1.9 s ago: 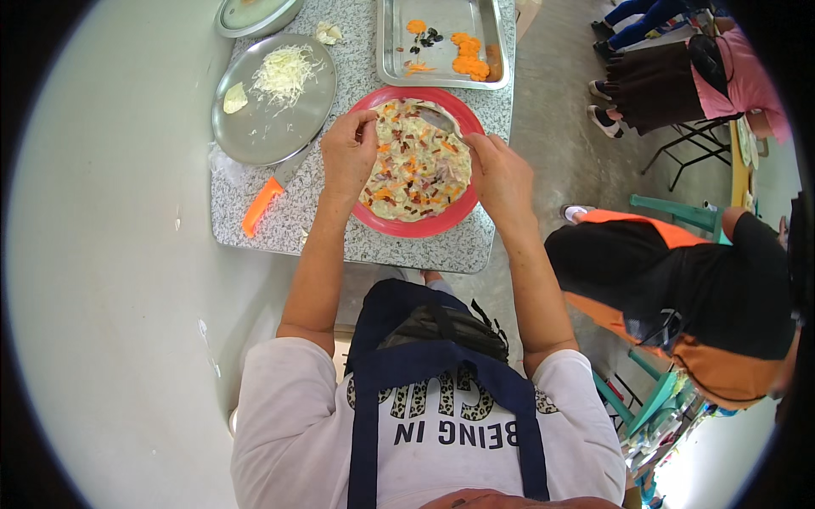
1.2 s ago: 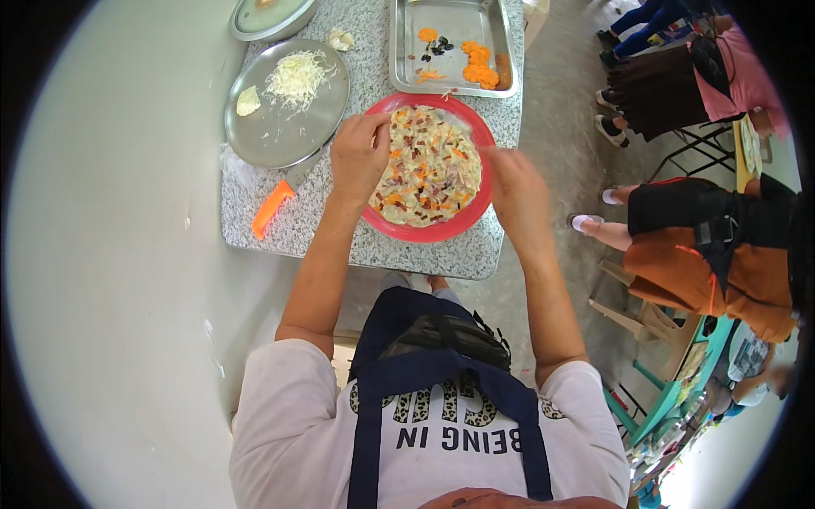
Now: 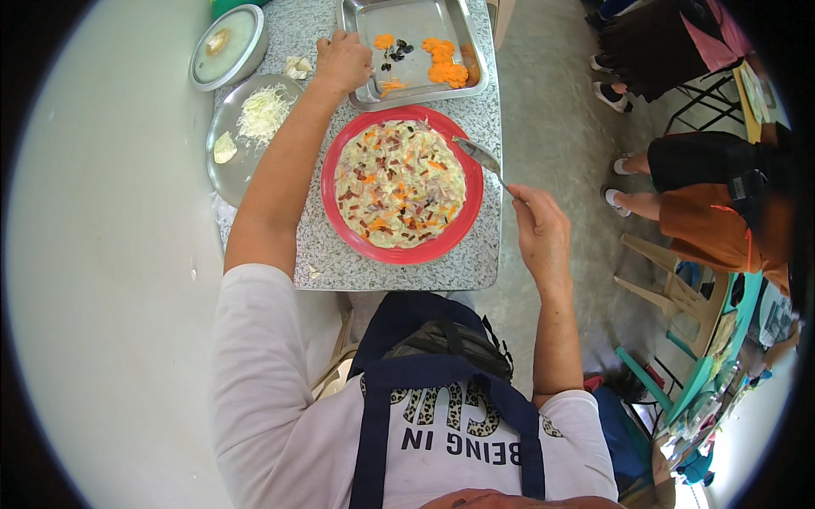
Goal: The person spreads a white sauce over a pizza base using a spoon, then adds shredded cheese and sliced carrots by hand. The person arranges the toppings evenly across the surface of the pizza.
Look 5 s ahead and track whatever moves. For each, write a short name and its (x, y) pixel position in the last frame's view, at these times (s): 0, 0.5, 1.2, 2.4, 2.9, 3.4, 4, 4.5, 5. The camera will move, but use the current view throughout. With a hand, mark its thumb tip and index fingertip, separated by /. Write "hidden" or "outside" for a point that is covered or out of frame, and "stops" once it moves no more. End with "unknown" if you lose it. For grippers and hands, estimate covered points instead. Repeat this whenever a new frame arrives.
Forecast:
metal spoon: (489, 163) (486, 165) (474, 165) (461, 174) (452, 172) (454, 178) (458, 172) (468, 169) (486, 173)
thin carrot strips: (392, 87) (392, 87) (392, 87) (392, 87) (392, 87) (405, 88) (393, 89) (395, 90) (427, 142)
left hand: (363, 68)/(365, 65) (368, 70)/(368, 67) (345, 154)/(343, 150) (385, 233)/(385, 223) (378, 87)/(377, 80) (404, 85)/(396, 81) (388, 88)/(388, 83) (388, 90)/(388, 87) (422, 151)/(420, 151)
right hand: (521, 201)/(516, 188) (518, 203)/(513, 190) (508, 202)/(502, 188) (497, 213)/(489, 199) (486, 211)/(480, 197) (486, 216)/(480, 201) (489, 211)/(485, 196) (496, 209)/(493, 194) unknown

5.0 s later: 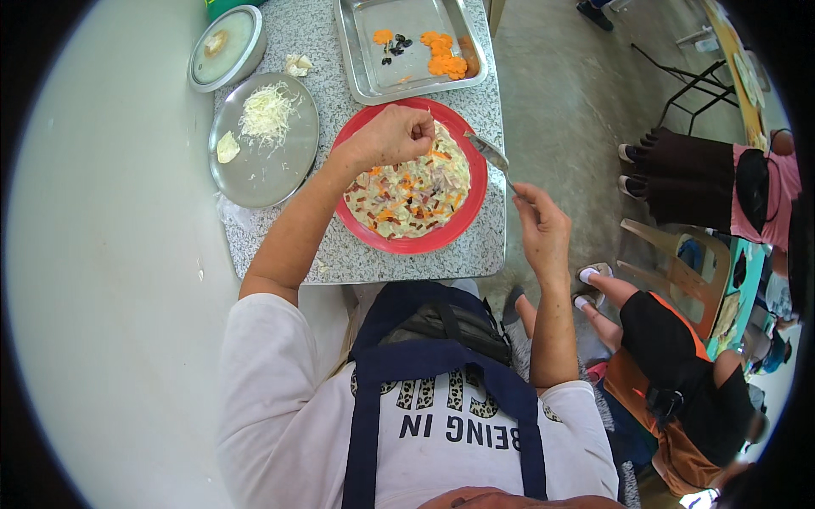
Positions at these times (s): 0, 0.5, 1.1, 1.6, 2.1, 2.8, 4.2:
metal spoon: (489, 160) (506, 163) (500, 168) (455, 185) (475, 186) (503, 164) (498, 174)
thin carrot strips: (430, 132) (455, 165) (447, 168) hidden hidden hidden hidden
left hand: (425, 142)/(423, 141) (453, 167)/(454, 164) (444, 166)/(443, 163) (379, 77)/(378, 70) (388, 50)/(382, 49) (396, 147)/(389, 145) (401, 78)/(399, 76)

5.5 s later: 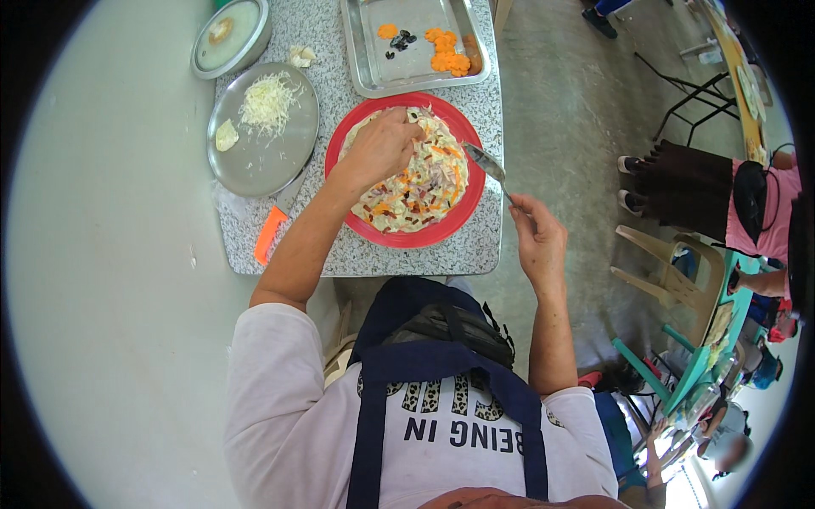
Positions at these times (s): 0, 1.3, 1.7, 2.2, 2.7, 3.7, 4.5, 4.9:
metal spoon: (493, 171) (491, 166) (492, 164) (494, 159) (486, 160) (477, 173) (459, 165) (449, 172)
left hand: (407, 142)/(416, 135) (386, 72)/(385, 72) (390, 56)/(392, 56) (400, 51)/(399, 45) (356, 179)/(359, 169) (359, 186)/(362, 175) (331, 174)/(331, 167) (359, 126)/(358, 114)
right hand: (516, 210)/(516, 197) (513, 207)/(513, 195) (515, 207)/(515, 197) (520, 200)/(519, 189) (513, 200)/(511, 189) (508, 211)/(505, 197) (493, 207)/(489, 193) (481, 206)/(476, 193)

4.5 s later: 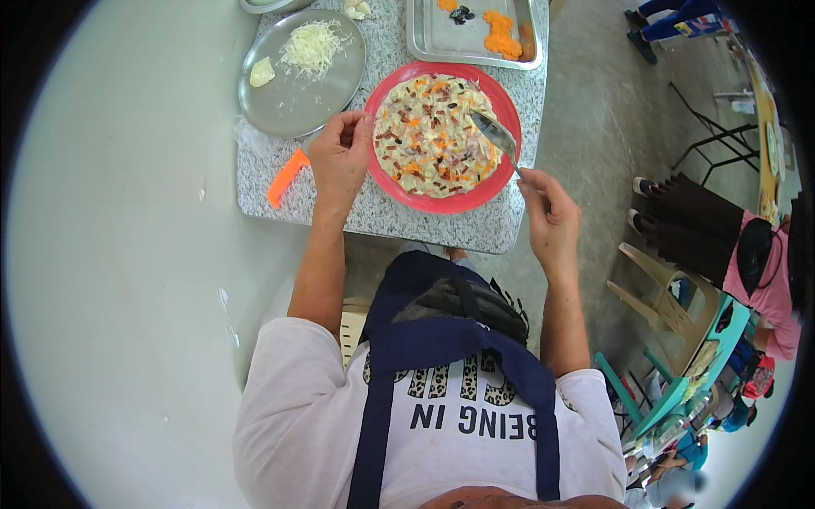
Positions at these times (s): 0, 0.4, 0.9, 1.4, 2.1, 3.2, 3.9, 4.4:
metal spoon: (502, 140) (489, 145) (520, 156) (530, 121) (485, 31) (468, 159) (484, 118) (507, 144)
bunch of black olive slices: (461, 15) (461, 15) (461, 15) (463, 21) (466, 21) (442, 145) (468, 111) (491, 137)
left hand: (372, 121)/(373, 116) (408, 83)/(409, 72) (458, 21)/(471, 8) (455, 28)/(463, 11) (465, 32)/(455, 17) (437, 147)/(432, 134) (405, 81)/(405, 75) (405, 92)/(407, 87)
right hand: (526, 187)/(525, 173) (514, 184)/(511, 170) (536, 198)/(536, 186) (545, 163)/(545, 152) (501, 46)/(500, 44) (501, 185)/(496, 168) (514, 146)/(510, 132) (532, 171)/(529, 157)

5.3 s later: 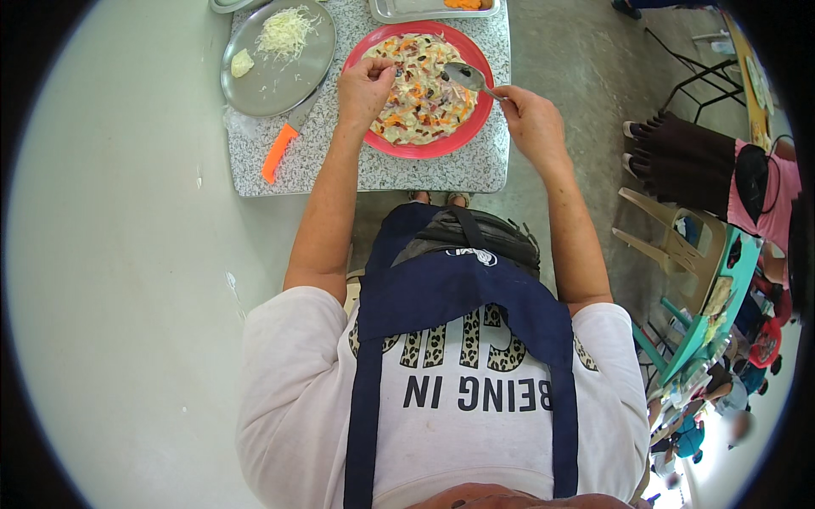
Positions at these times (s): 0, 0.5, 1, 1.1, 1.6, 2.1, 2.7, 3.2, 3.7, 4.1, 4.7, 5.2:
metal spoon: (475, 81) (466, 92) (445, 125) (447, 123) (450, 119) (450, 117) (469, 107) (468, 109) (468, 111) (471, 110) (499, 109) (507, 112)
bunch of black olive slices: (463, 73) (456, 83) (433, 118) (437, 116) (440, 112) (439, 110) (458, 97) (458, 99) (459, 102) (460, 100) (485, 101) (493, 103)
left hand: (393, 70)/(390, 65) (374, 77)/(375, 70) (360, 114)/(361, 108) (363, 114)/(365, 108) (362, 111)/(365, 104) (356, 108)/(356, 104) (384, 105)/(386, 97) (394, 114)/(395, 109) (406, 122)/(408, 114) (402, 111)/(403, 104) (444, 75)/(452, 71) (458, 80)/(463, 77)
right hand: (504, 102)/(496, 93) (501, 113)/(492, 104) (479, 140)/(468, 130) (484, 139)/(470, 130) (488, 137)/(476, 128) (487, 135)/(475, 127) (502, 128)/(492, 119) unknown

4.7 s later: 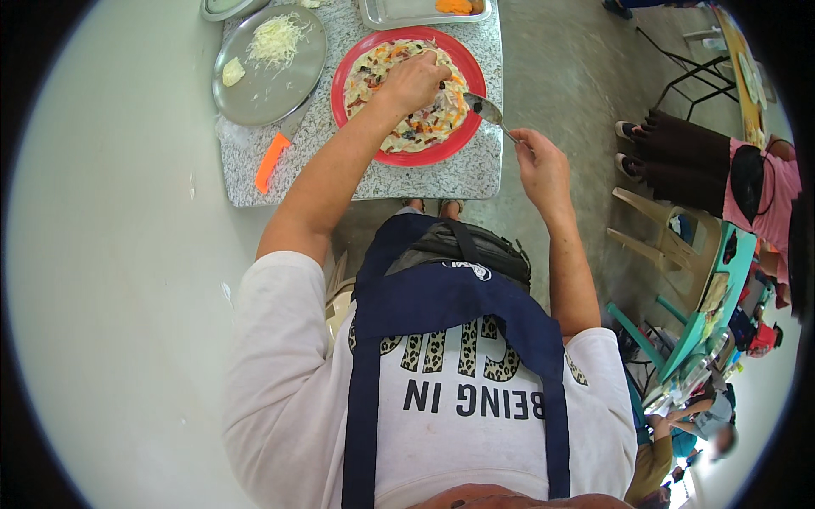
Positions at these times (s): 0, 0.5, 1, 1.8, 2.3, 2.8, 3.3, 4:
metal spoon: (492, 115) (500, 117) (492, 102) (476, 88) (461, 90) (454, 90) (453, 95) (456, 128)
left hand: (436, 81)/(444, 77) (451, 86)/(455, 83) (352, 60)/(348, 55) (355, 77)/(353, 72) (361, 73)/(360, 72) (375, 51)/(371, 50) (377, 53)/(377, 47) (411, 141)/(407, 132)
right hand: (520, 145)/(516, 135) (527, 149)/(523, 139) (521, 132)/(516, 121) (507, 116)/(501, 107) (494, 115)/(488, 106) (484, 115)/(479, 106) (484, 121)/(478, 113) (491, 147)/(485, 142)

